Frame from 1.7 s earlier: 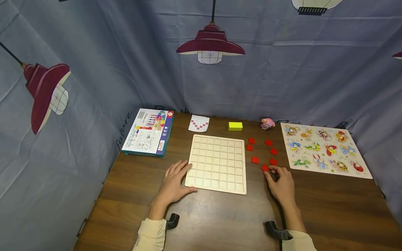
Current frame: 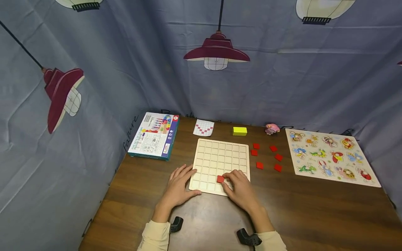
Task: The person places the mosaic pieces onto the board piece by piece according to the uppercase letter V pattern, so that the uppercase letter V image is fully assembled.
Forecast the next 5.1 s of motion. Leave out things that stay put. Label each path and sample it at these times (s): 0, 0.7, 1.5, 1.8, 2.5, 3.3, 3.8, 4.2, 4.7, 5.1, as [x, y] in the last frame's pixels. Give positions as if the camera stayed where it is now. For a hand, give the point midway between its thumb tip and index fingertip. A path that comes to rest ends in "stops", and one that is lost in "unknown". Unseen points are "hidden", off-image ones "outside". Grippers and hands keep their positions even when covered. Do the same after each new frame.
red square mosaic tile: [260, 165] [260, 165] [260, 164] [257, 167] [257, 166] [228, 170] [215, 170] stops
right hand: [227, 181] [225, 181] [263, 167] [264, 168] [264, 169] [233, 172] [220, 171] [218, 171] [218, 171] [228, 167]

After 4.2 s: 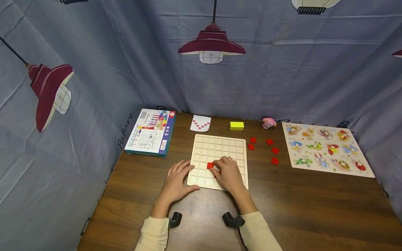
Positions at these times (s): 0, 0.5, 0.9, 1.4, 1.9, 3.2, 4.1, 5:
red square mosaic tile: [274, 161] [274, 161] [274, 161] [274, 161] [275, 162] [250, 160] [214, 159] [204, 157]
right hand: [216, 167] [216, 167] [225, 162] [277, 161] [278, 164] [257, 162] [219, 161] [209, 158]

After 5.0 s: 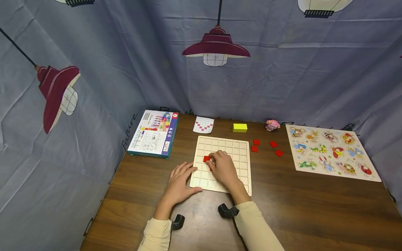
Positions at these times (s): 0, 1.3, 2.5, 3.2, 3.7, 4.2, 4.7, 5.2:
red square mosaic tile: [255, 149] [255, 148] [256, 156] [257, 158] [257, 158] [254, 158] [226, 155] [204, 153]
right hand: [211, 160] [252, 154] [263, 158] [265, 161] [264, 160] [261, 160] [234, 159] [211, 153]

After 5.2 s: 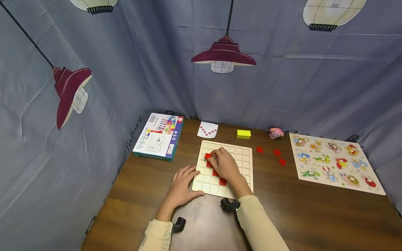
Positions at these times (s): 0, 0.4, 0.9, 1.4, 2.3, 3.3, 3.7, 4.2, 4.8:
red square mosaic tile: [282, 162] [282, 162] [282, 162] [282, 162] [276, 166] [231, 174] stops
right hand: [215, 157] [209, 157] [220, 156] [284, 165] [284, 168] [237, 177] [237, 177] [237, 177] [282, 154]

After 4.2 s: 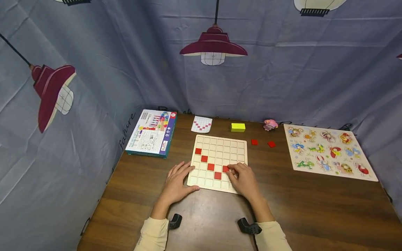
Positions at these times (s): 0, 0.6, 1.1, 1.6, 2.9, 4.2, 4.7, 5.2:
red square mosaic tile: [271, 144] [272, 145] [268, 149] [266, 151] [236, 163] stops
right hand: [232, 171] [276, 147] [275, 150] [275, 153] [243, 164] [258, 149] [260, 142] [262, 147]

